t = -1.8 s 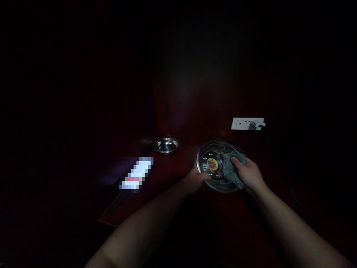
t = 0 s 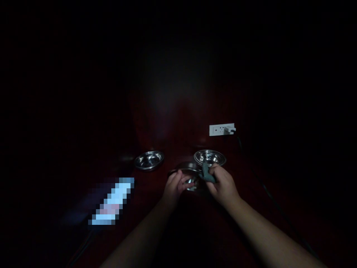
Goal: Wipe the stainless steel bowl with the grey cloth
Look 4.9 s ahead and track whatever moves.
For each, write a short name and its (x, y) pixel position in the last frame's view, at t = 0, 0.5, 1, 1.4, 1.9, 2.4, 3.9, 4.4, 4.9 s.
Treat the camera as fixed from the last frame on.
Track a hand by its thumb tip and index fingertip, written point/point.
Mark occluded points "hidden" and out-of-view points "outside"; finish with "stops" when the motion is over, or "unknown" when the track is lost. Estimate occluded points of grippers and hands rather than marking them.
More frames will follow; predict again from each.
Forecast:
stainless steel bowl: (191, 179) (184, 171) (191, 170) (188, 174) (197, 178) (200, 178) (197, 174) stops
grey cloth: (208, 173) (195, 177) (198, 178) (192, 182) (202, 178) (215, 176) (215, 178) stops
left hand: (180, 169)/(188, 170) (181, 174)/(182, 172) (188, 174)/(194, 169) (189, 174)/(196, 169) (198, 185)/(204, 191) (192, 181)/(200, 193) (183, 172)/(189, 185) (185, 173)/(191, 185) (185, 174)/(193, 186)
right hand: (208, 177)/(210, 179) (198, 186)/(197, 184) (207, 174)/(200, 164) (199, 183)/(190, 166) (202, 178)/(199, 157) (215, 162)/(206, 155) (214, 163)/(208, 159) unknown

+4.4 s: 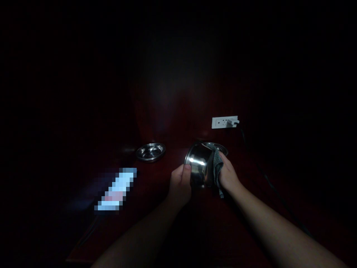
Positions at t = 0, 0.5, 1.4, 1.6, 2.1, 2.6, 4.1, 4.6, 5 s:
grey cloth: (217, 170) (218, 170) (218, 170) (217, 170) (215, 170) (217, 170) (212, 168) (211, 169) (210, 171)
left hand: (188, 164)/(194, 176) (189, 165)/(196, 176) (189, 165)/(196, 177) (189, 165)/(196, 177) (188, 165)/(195, 176) (188, 164)/(195, 173) (183, 160)/(192, 167) (181, 161)/(190, 171) (179, 160)/(188, 168)

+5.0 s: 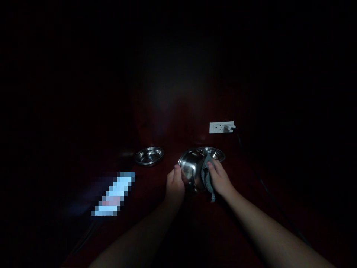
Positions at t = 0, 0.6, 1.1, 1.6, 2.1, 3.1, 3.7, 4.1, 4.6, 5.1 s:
stainless steel bowl: (193, 169) (193, 168) (199, 169) (195, 178) (198, 175) (202, 170) (201, 169) (200, 176) (199, 172) (204, 172)
grey cloth: (208, 175) (207, 175) (211, 168) (198, 179) (207, 174) (217, 174) (216, 170) (213, 174) (214, 175) (221, 172)
left hand: (177, 164)/(186, 172) (177, 164)/(185, 172) (184, 167)/(189, 179) (186, 169)/(192, 180) (184, 170)/(192, 182) (184, 171)/(193, 171) (190, 175)/(192, 178) (194, 177)/(195, 179) (181, 169)/(187, 179) (192, 178)/(197, 171)
right hand: (208, 162)/(204, 158) (209, 162)/(204, 159) (210, 167)/(208, 151) (201, 183)/(191, 166) (211, 168)/(203, 155) (222, 158)/(214, 153) (218, 161)/(215, 150) (211, 166)/(208, 154) (216, 160)/(209, 152) (223, 157)/(216, 150)

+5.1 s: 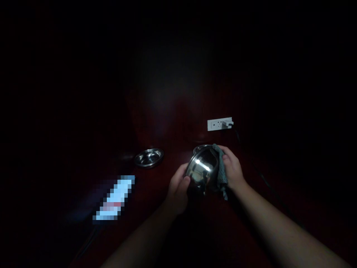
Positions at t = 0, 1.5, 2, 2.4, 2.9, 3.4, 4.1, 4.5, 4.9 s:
grey cloth: (221, 169) (213, 171) (213, 171) (214, 171) (219, 168) (218, 172) (210, 173) (210, 172) (214, 166)
left hand: (191, 176)/(197, 170) (191, 171)/(196, 180) (190, 172)/(195, 182) (187, 171)/(193, 179) (194, 174)/(197, 167) (198, 178)/(205, 176) (196, 170)/(196, 178) (198, 171)/(198, 174) (195, 172)/(195, 177)
right hand: (222, 154)/(214, 147) (215, 157)/(211, 156) (216, 157)/(208, 154) (216, 155)/(206, 155) (219, 154)/(211, 150) (213, 174)/(207, 148) (205, 176)/(208, 152) (208, 169)/(205, 151) (217, 158)/(216, 151)

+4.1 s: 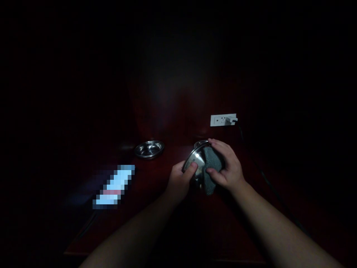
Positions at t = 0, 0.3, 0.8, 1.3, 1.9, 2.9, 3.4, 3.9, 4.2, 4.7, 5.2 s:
grey cloth: (211, 167) (211, 167) (215, 161) (215, 163) (216, 166) (217, 165) (219, 160) (212, 164) (211, 164) (212, 166) (216, 162)
left hand: (197, 163)/(197, 171) (199, 165)/(199, 168) (196, 165)/(196, 170) (201, 171)/(200, 167) (197, 170)/(202, 174) (185, 160)/(192, 172) (191, 166)/(193, 167) (179, 157)/(186, 169) (177, 157)/(184, 169) (174, 156)/(182, 164) (191, 166)/(188, 153)
right hand: (206, 171)/(211, 146) (210, 164)/(207, 145) (220, 153)/(219, 147) unknown

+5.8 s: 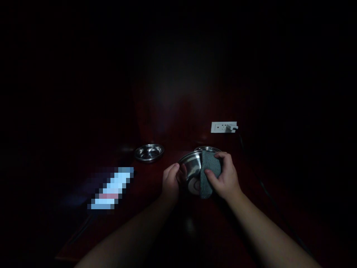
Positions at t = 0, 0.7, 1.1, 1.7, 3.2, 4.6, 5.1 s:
stainless steel bowl: (197, 173) (198, 167) (196, 175) (196, 168) (191, 164) (195, 163) (195, 162)
left hand: (178, 164)/(182, 168) (178, 164)/(181, 165) (182, 167)/(184, 172) (182, 166)/(186, 168) (177, 163)/(180, 166) (180, 161)/(182, 164) (198, 179)/(179, 153)
right hand: (206, 170)/(214, 157) (208, 166)/(217, 157) (202, 176)/(210, 161) (205, 166)/(209, 148) (207, 162)/(208, 152) (206, 165)/(213, 149) (204, 165)/(214, 150)

